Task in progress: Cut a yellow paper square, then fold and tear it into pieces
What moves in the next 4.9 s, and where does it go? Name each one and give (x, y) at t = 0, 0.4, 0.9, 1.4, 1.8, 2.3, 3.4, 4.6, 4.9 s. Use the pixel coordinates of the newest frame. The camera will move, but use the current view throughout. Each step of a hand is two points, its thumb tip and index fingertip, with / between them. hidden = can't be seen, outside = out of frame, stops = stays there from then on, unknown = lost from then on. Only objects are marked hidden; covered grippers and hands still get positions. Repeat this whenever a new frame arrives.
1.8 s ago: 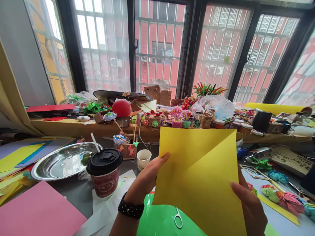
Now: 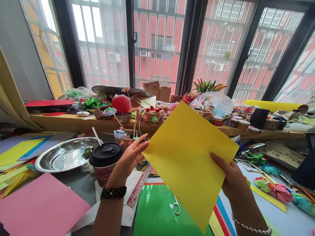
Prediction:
yellow paper square: (191, 157) (189, 153) (187, 152) (186, 152) (186, 149) (178, 156) (174, 155) (177, 168) (176, 168)
left hand: (150, 143)/(150, 133) (159, 141)/(163, 137) (157, 142)/(161, 138) (158, 143)/(160, 141) (158, 142)/(163, 139) (160, 144)/(161, 140) (155, 138)/(159, 135) (161, 139)/(166, 136) (162, 140)/(165, 138)
right hand: (212, 152)/(209, 149) (209, 150)/(208, 146) (215, 150)/(214, 146) (213, 151)/(212, 147) (211, 152)/(210, 149) (202, 161)/(201, 152) (188, 171)/(186, 150) (189, 168)/(185, 158) (188, 170)/(185, 164)

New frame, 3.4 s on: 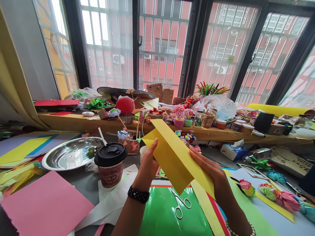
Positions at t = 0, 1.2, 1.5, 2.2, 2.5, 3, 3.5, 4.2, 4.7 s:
yellow paper square: (178, 157) (182, 171) (181, 171) (210, 200) (214, 204) (219, 206) stops
left hand: (159, 139)/(163, 137) (166, 141)/(171, 138) (167, 142)/(170, 140) (209, 173)/(220, 177) (205, 175)/(210, 177) (197, 170)/(199, 164) (198, 170)/(202, 168) stops
right hand: (192, 174)/(190, 153) (194, 171)/(190, 161) (193, 173)/(190, 167) (216, 168)/(211, 170) (217, 175)/(211, 177) (219, 181)/(210, 180) (222, 184)/(212, 184) (220, 179)/(214, 183) (221, 180)/(215, 183)

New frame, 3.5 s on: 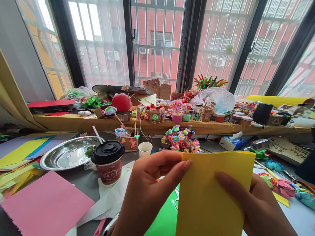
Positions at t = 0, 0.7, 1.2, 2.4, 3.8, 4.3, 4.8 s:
yellow paper square: (212, 200) (211, 200) (211, 199) (196, 193) (188, 206) (187, 214) (190, 208)
left hand: (190, 164)/(194, 162) (192, 165)/(194, 162) (190, 164)/(194, 162) (173, 154)/(174, 157) (180, 174)/(185, 179) (185, 172)/(188, 180) (185, 170)/(184, 168)
right hand: (216, 176)/(207, 176) (214, 171)/(208, 175) (215, 172)/(209, 175) (216, 161)/(210, 157) (195, 173)/(192, 179) (190, 180)/(186, 187) (197, 172)/(196, 181)

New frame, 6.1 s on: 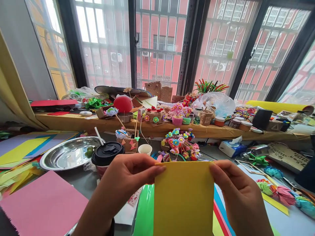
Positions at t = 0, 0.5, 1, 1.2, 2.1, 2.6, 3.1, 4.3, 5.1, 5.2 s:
yellow paper square: (184, 203) (190, 199) (186, 191) (187, 193) (186, 181) (188, 181) (195, 174) (197, 148) (202, 149) (202, 149)
left hand: (167, 167)/(164, 173) (172, 174)/(171, 175) (167, 160)/(166, 164) (168, 161)/(167, 165) (171, 163)/(171, 168) (171, 164)/(171, 167) (179, 172)/(179, 177) (184, 188)/(182, 179) (183, 182)/(179, 179) (183, 181)/(178, 179)
right hand: (211, 166)/(209, 168) (219, 163)/(218, 165) (204, 165)/(199, 160) (201, 166)/(197, 164) (196, 168)/(191, 161) (194, 166)/(191, 162) (202, 162)/(200, 158) (198, 164)/(198, 161) (202, 162)/(201, 160) (202, 162)/(201, 160)

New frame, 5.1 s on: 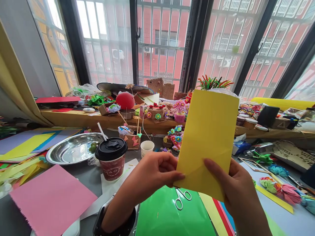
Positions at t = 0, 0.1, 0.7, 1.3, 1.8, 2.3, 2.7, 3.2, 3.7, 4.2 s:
yellow paper square: (207, 144) (207, 144) (203, 143) (201, 140) (200, 142) (174, 170) (185, 176) (198, 182) (196, 189) (196, 189)
left hand: (187, 177)/(182, 174) (187, 176)/(181, 174) (194, 170)/(189, 155) (190, 171)/(183, 151) (188, 175)/(183, 152) (165, 138)/(167, 137) (184, 149)/(183, 159) (193, 157)/(196, 160) (183, 155)/(185, 146) (184, 153)/(187, 150)
right hand: (206, 158)/(205, 156) (206, 157)/(205, 156) (201, 160)/(201, 157) (206, 158)/(202, 153) (206, 159)/(202, 154) (189, 173)/(189, 176) (208, 162)/(202, 157) (220, 163)/(219, 161) (222, 162)/(218, 161) (219, 164)/(218, 165)

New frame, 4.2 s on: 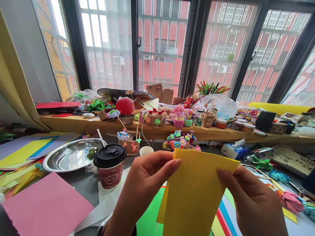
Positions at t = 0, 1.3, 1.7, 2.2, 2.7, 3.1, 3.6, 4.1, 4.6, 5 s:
yellow paper square: (194, 198) (201, 212) (199, 197) (194, 197) (194, 209) (197, 210) (194, 218) (195, 217) (193, 219) (194, 221)
left hand: (182, 161)/(185, 158) (180, 172)/(181, 174) (172, 163)/(170, 161) (163, 160)/(165, 160) (171, 176)/(172, 182) (176, 176)/(177, 184) (189, 177)/(192, 181) (187, 183)/(190, 189) (187, 185)/(189, 190) (186, 188)/(185, 194)
right hand: (217, 172)/(216, 173) (208, 180)/(205, 176) (201, 180)/(199, 183) (197, 181)/(196, 184) (200, 183)/(201, 195) (204, 178)/(202, 184) (199, 181)/(199, 194) (196, 183)/(194, 190) (196, 186)/(191, 195) (191, 189)/(188, 197)

